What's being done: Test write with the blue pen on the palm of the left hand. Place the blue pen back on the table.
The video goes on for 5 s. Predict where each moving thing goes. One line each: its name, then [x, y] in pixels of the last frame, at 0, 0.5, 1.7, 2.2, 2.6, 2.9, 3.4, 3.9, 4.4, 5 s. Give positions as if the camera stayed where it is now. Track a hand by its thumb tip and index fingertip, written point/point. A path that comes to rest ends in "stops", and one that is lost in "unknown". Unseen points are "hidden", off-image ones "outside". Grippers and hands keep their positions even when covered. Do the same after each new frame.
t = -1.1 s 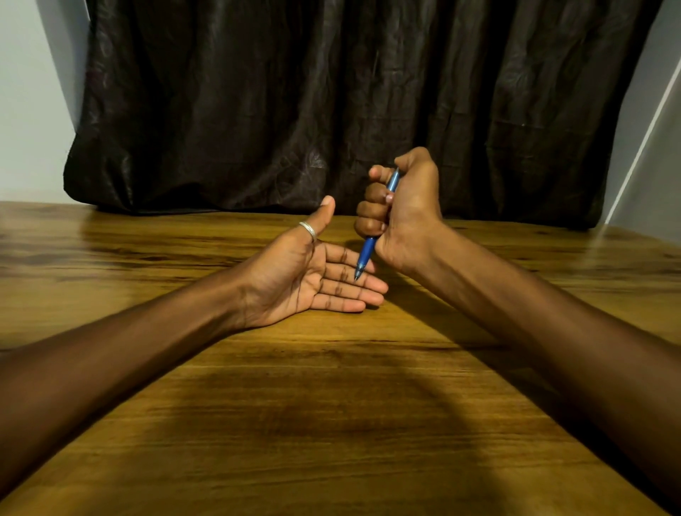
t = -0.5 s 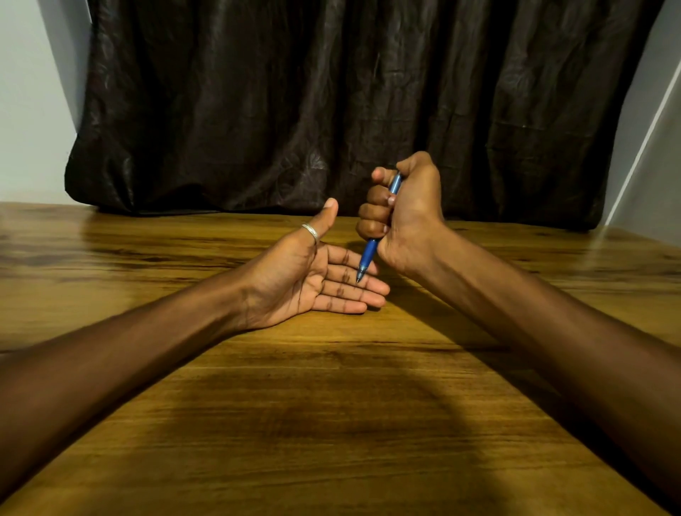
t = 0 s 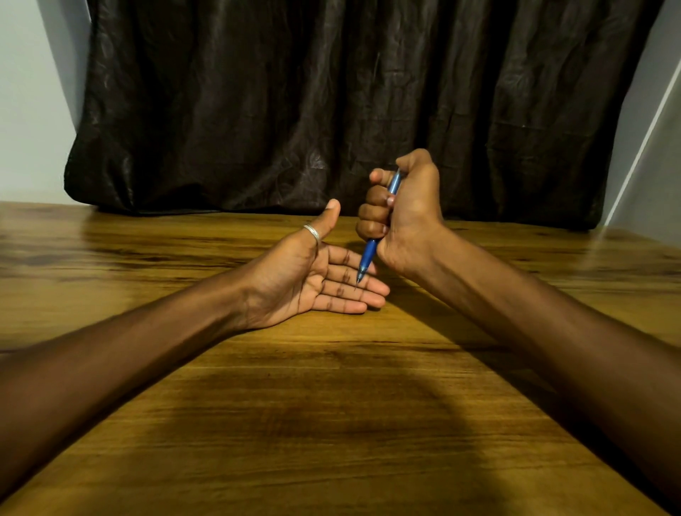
blue pen: [380, 223] [381, 224] [381, 228] [389, 225] [388, 227] [386, 229] [384, 228] [358, 212] [340, 203] [362, 221]
left hand: [337, 202]/[377, 274] [337, 203]/[377, 276] [368, 253]/[379, 269] [358, 314]/[376, 253] [361, 309]/[377, 255] [364, 303]/[379, 256] [373, 295]/[379, 260] [343, 235]/[353, 231] [331, 231]/[338, 229] [336, 264]/[338, 252]
right hand: [396, 165]/[377, 180] [396, 166]/[376, 180] [396, 171]/[380, 180] [403, 171]/[386, 179] [402, 173]/[387, 180] [399, 174]/[385, 180] [401, 169]/[382, 181] [371, 156]/[353, 186] [341, 190]/[341, 194] [354, 201]/[359, 203]

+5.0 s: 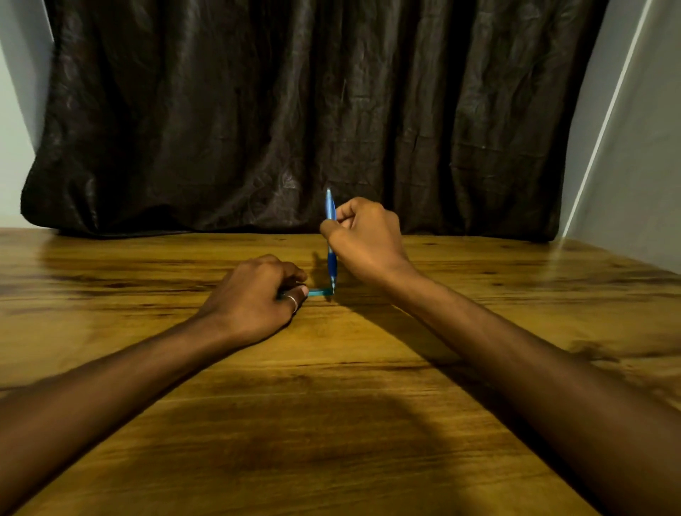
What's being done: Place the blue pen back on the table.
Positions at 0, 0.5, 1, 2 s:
blue pen: [332, 241] [330, 246] [343, 297] [340, 308]
teal pen cap: [318, 293] [312, 291] [301, 299] [314, 306]
left hand: [308, 285]/[309, 273] [308, 290]/[306, 290] [291, 296]/[313, 280] [306, 304]/[320, 279]
right hand: [324, 222]/[328, 224] [320, 226]/[327, 231] [329, 272]/[346, 283] [320, 280]/[341, 296]

